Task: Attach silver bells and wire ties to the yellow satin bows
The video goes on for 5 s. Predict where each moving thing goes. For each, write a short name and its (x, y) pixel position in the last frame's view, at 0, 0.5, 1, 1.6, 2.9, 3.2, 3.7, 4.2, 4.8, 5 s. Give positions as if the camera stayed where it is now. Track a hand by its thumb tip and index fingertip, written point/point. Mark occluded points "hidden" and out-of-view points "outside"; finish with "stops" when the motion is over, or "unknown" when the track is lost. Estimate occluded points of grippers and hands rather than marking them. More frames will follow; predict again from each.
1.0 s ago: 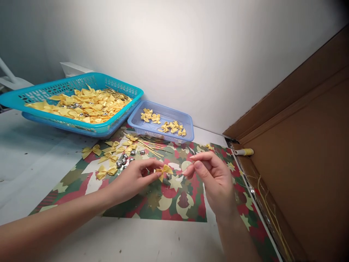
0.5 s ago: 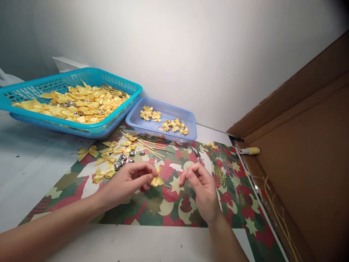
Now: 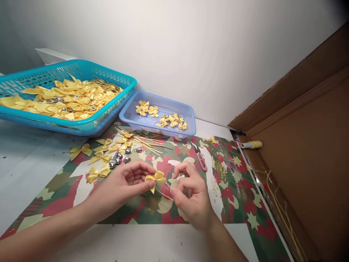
sewing needle with yellow thread: (168, 185) (163, 180) (161, 185) (160, 186) (160, 187) (159, 187) (158, 187) (157, 178) (157, 175) (160, 168)
left hand: (158, 181)/(154, 174) (159, 181)/(156, 178) (159, 182)/(152, 189) (158, 183)/(152, 188) (151, 188)/(149, 194) (151, 187)/(150, 193) (150, 189)/(149, 195) (150, 189)/(151, 196) (152, 185)/(150, 191) (151, 179)/(149, 184)
right hand: (171, 189)/(181, 204) (165, 184)/(175, 202) (164, 188)/(171, 205) (164, 192)/(172, 207) (164, 195)/(166, 209) (163, 195)/(164, 209) (162, 197)/(161, 211) (156, 193)/(161, 194) (156, 180)/(156, 179) (160, 166)/(161, 169)

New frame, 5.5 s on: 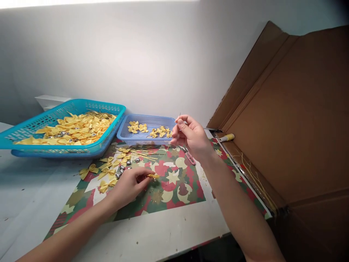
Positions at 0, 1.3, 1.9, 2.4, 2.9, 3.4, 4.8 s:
yellow satin bow with silver bell: (154, 177) (145, 204) hidden hidden (158, 210) stops
sewing needle with yellow thread: (179, 116) (182, 145) (166, 148) (168, 147) (164, 147) hidden hidden
gold wire tie: hidden hidden hidden hidden hidden (145, 152) (146, 219)
left hand: (153, 177)/(157, 176) (148, 203)/(153, 208) (155, 216)/(155, 218) (156, 215)/(159, 215) (165, 213)/(169, 196) (148, 188)/(151, 191) (139, 229)/(141, 222)
right hand: (174, 117)/(176, 123) (183, 139)/(181, 143) (167, 146)/(167, 149) (168, 144)/(169, 145) (164, 148)/(165, 150) (152, 151)/(151, 152) (161, 220)/(150, 219)

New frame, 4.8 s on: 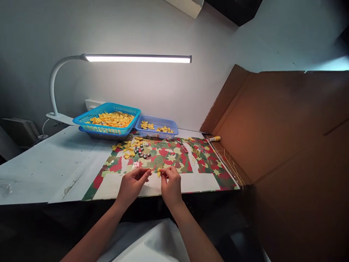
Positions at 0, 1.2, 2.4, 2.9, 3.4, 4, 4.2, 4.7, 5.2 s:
gold wire tie: (155, 170) (151, 183) (154, 177) (152, 179) (153, 181) (152, 183) stops
left hand: (152, 170)/(152, 174) (152, 180)/(154, 178) (151, 179)/(153, 174) (154, 180)/(154, 177) (154, 181)/(154, 177) (154, 183)/(154, 179) (154, 183)/(153, 181) stops
right hand: (164, 174)/(157, 172) (150, 188)/(147, 191) (155, 174)/(159, 176) (154, 177)/(157, 178) (155, 179)/(152, 181) (155, 179)/(153, 182) (155, 180)/(152, 183) (154, 182)/(152, 184) (153, 183)/(152, 185)

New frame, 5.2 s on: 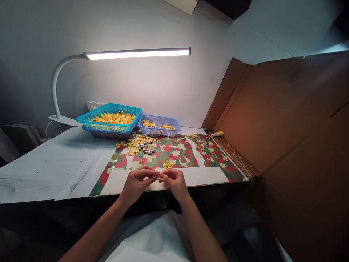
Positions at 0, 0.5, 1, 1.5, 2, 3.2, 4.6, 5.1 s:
yellow satin bow with silver bell: (167, 165) (167, 165) (167, 165) (167, 165) (168, 162) (172, 160) (172, 162) (172, 162)
gold wire tie: (160, 177) (160, 176) (168, 170) (169, 168) (169, 167) stops
left hand: (161, 177)/(160, 175) (160, 176)/(159, 175) (159, 173)/(162, 167) (164, 167)/(164, 166) (169, 163)/(166, 162) (170, 161)/(170, 162) (171, 165)/(172, 164) (171, 164)/(172, 164)
right hand: (159, 175)/(159, 177) (160, 176)/(160, 177) (168, 167)/(167, 170) (169, 166)/(168, 166) (171, 163)/(170, 165) (173, 161)/(171, 163) (171, 163)/(170, 164) (171, 164)/(171, 165)

